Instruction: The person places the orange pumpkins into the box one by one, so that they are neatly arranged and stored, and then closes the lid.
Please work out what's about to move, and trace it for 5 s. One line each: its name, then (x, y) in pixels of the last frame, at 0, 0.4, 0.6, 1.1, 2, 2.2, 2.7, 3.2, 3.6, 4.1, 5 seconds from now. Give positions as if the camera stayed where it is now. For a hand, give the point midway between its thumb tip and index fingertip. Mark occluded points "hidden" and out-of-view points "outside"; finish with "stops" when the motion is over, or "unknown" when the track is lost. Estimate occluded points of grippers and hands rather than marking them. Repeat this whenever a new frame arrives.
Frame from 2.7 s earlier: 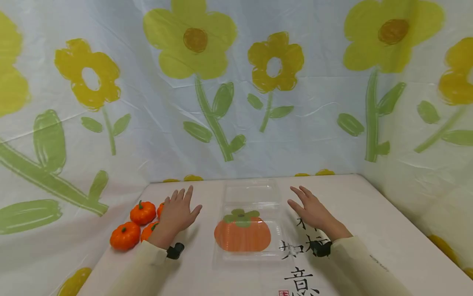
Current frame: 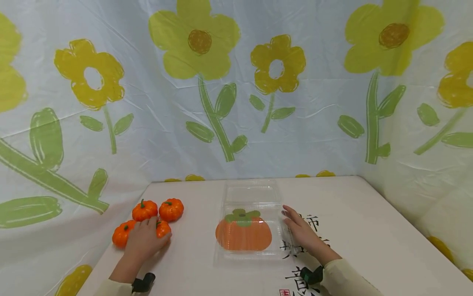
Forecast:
small orange pumpkin: (160, 230) (162, 231) (164, 229) (169, 226) (187, 218) (192, 217) (203, 214) (215, 213) (226, 214) (237, 216) (254, 219)
left hand: (162, 229) (163, 230) (164, 228) (171, 225) (190, 217) (195, 215) (207, 213) (219, 213) (231, 214) (241, 216) (257, 218)

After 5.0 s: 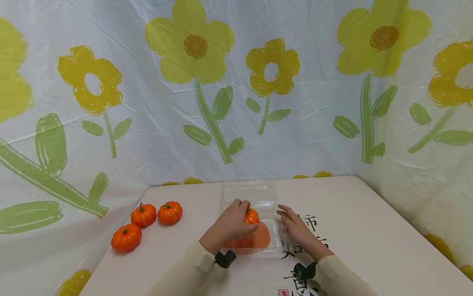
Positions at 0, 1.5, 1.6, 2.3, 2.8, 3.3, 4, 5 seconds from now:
small orange pumpkin: (251, 219) (271, 228) (271, 229) (274, 236) (274, 236) (269, 237) stops
left hand: (255, 218) (275, 227) (276, 229) (280, 235) (281, 236) (278, 234) (259, 222) (223, 210)

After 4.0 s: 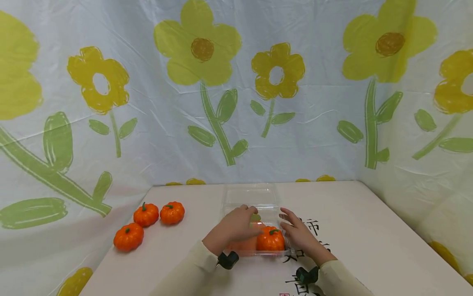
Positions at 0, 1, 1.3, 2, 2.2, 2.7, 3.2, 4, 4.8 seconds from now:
small orange pumpkin: (129, 238) (129, 238) (129, 238) (129, 238) (129, 238) (131, 236) (134, 235) (133, 234) (139, 232)
left hand: (261, 224) (226, 211) (217, 210) (178, 213) (166, 215) (149, 217) (139, 222) (136, 227) (140, 225)

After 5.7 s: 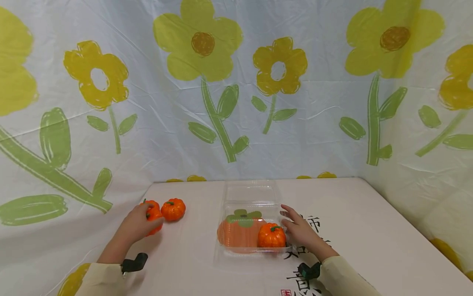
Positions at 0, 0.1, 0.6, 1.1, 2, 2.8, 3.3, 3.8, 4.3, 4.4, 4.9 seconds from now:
small orange pumpkin: (153, 220) (154, 220) (165, 216) (176, 216) (197, 214) (223, 214) (232, 217) (241, 222) (245, 228) (246, 228) (247, 233)
left hand: (158, 215) (160, 214) (171, 212) (181, 211) (204, 210) (230, 213) (240, 216) (249, 222) (253, 228) (253, 228) (255, 233)

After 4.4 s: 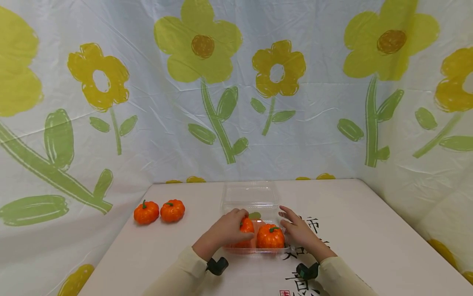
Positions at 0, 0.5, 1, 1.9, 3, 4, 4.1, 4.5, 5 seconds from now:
small orange pumpkin: (245, 229) (246, 233) (248, 236) (248, 236) (242, 238) stops
left hand: (252, 229) (254, 233) (255, 237) (256, 236) (248, 226) (224, 212) (221, 210) (210, 207) (194, 202)

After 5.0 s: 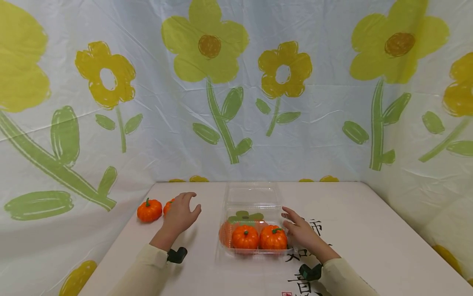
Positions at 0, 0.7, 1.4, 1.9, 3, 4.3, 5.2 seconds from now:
small orange pumpkin: (169, 208) (169, 208) (169, 208) (176, 208) (177, 209) (185, 204) (191, 203)
left hand: (198, 202) (184, 201) (179, 204) (177, 207) (176, 210) (186, 204) (190, 199)

